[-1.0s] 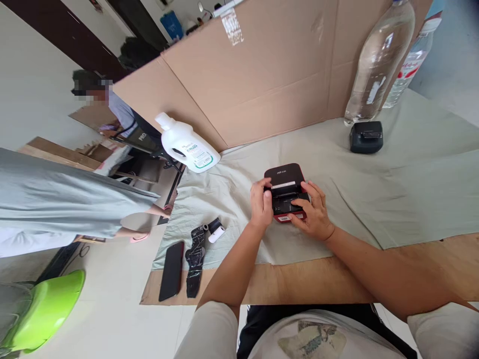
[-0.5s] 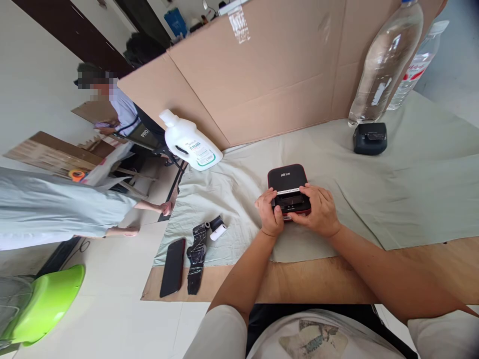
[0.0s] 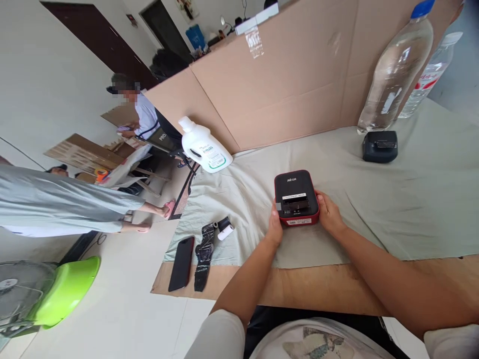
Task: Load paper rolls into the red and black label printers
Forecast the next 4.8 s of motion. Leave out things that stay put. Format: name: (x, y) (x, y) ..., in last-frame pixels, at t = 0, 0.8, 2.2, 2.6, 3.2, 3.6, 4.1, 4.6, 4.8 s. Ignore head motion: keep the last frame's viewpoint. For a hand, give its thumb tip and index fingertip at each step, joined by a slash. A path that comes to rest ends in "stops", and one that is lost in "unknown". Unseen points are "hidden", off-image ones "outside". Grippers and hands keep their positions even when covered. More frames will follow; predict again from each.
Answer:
red and black label printer: (296, 197) (257, 175) (237, 167) stops
small black label printer: (379, 147) (379, 147) (379, 147) (364, 146) (282, 207) (288, 206) (291, 206) (291, 208) (296, 212)
right hand: (319, 195)/(309, 190) (301, 212)/(295, 198) (333, 165)/(338, 157) (354, 154)/(381, 134) (285, 217)/(297, 191) (292, 211)/(298, 191) (295, 208)/(299, 190) (296, 206)/(299, 191) (304, 202)/(306, 189)

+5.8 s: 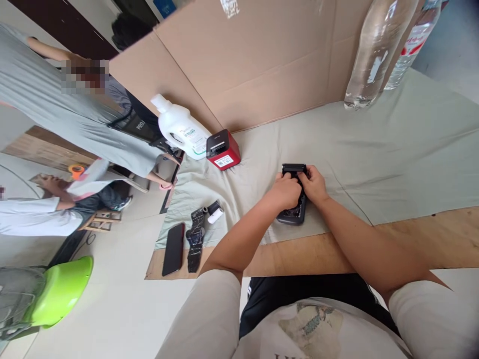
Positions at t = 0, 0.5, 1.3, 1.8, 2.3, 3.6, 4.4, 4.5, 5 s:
white paper roll: (216, 214) (216, 214) (216, 213) (232, 192) (267, 190) (296, 192) (289, 194) (289, 194) hidden
black paper roll with short tail: (271, 197) (252, 200) (220, 224) stops
left hand: (305, 197)/(294, 197) (256, 205)/(256, 196) (218, 216)/(218, 211) (226, 191)/(227, 178) (272, 199)/(269, 183) (281, 198)/(295, 194) (298, 218)/(290, 200) (299, 219)/(290, 201) (297, 217)/(286, 200)
right hand: (297, 169)/(299, 168) (297, 169)/(299, 171) (297, 171)/(299, 174) (296, 172)/(298, 175) (295, 172)/(297, 175) (296, 172)/(297, 172) (294, 181)/(285, 172) (293, 188)/(282, 175) (288, 196)/(283, 190)

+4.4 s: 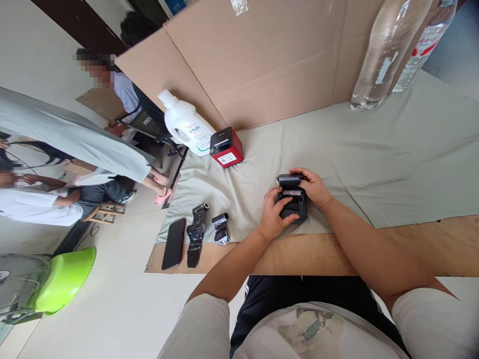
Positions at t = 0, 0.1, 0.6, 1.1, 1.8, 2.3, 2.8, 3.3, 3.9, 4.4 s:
red and black label printer: (227, 148) (227, 148) (227, 148) (227, 148) (227, 148) (227, 148) (227, 148) (275, 170) (292, 186) (291, 184)
small black label printer: (293, 200) (291, 200) (292, 203) (290, 202) (323, 137) (357, 119) (367, 119) stops
left hand: (299, 218)/(292, 199) (300, 219)/(292, 201) (298, 217)/(287, 200) (295, 215)/(283, 193) (293, 224)/(297, 204) (282, 230)/(286, 207) unknown
right hand: (296, 180)/(288, 172) (295, 188)/(285, 174) (290, 195)/(285, 190) (290, 195)/(286, 176) (321, 149)/(332, 123) (338, 126)/(358, 103) (227, 155)/(228, 142) (282, 197)/(286, 168) (305, 197)/(303, 179) (300, 198)/(304, 173)

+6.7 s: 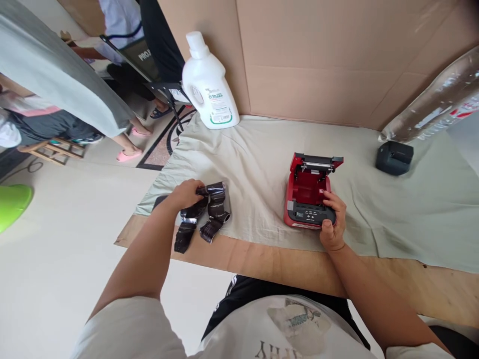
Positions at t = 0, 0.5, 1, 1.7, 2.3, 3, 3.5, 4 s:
black paper roll with long tail: (199, 191) (195, 202) (190, 213) stops
black paper roll with white core: (215, 189) (278, 219) (310, 193) (315, 196) hidden hidden hidden hidden
left hand: (200, 198)/(202, 190) (282, 231)/(292, 220) (310, 199)/(311, 191) (314, 181)/(316, 180) (298, 210)/(303, 189) (297, 217)/(299, 199) (292, 211)/(287, 182) (286, 200)/(284, 177)
right hand: (324, 219)/(323, 203) (324, 218)/(322, 203) (323, 218)/(322, 201) (310, 227)/(317, 210) (318, 225)/(323, 225) (302, 222)/(320, 204) (313, 223)/(333, 190) (309, 226)/(331, 186)

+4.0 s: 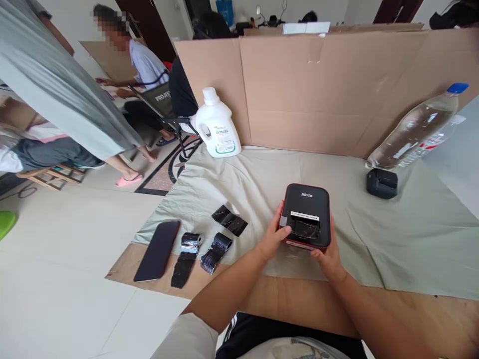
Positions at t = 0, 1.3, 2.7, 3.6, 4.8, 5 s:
red and black label printer: (306, 215) (235, 159) stops
small black label printer: (382, 183) (382, 183) (299, 217) (306, 222) (299, 237) (302, 238)
left hand: (290, 226)/(286, 203) (262, 185)/(263, 183) (285, 206)/(290, 199) (297, 210)/(295, 199) (292, 214)/(287, 212) (307, 227)/(305, 230)
right hand: (314, 252)/(331, 211) (291, 246)/(289, 237) (292, 233)/(313, 206) (315, 223)/(316, 209) (311, 223)/(310, 225) (315, 222)/(309, 227)

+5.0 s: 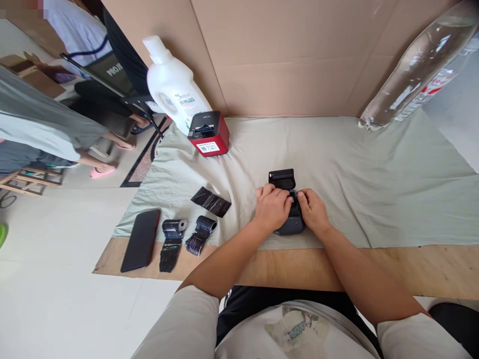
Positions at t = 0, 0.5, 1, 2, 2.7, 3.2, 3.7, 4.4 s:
white paper roll: (286, 199) (291, 204) (264, 209) hidden (221, 230) stops
black paper roll with short tail: (206, 224) (206, 224) (206, 224) (255, 231) (284, 202) (284, 202) hidden hidden
left hand: (291, 197)/(290, 201) (297, 206)/(296, 204) (267, 210)/(271, 205) (254, 237)/(256, 220) (287, 205)/(288, 201) (254, 183)/(264, 174) (284, 197)/(274, 194) (290, 198)/(283, 190)
right hand: (300, 191)/(296, 197) (299, 191)/(296, 197) (298, 191)/(296, 197) (297, 193)/(296, 197) (298, 193)/(294, 197) (300, 191)/(295, 195) (290, 198)/(290, 192) (295, 196)/(296, 182)

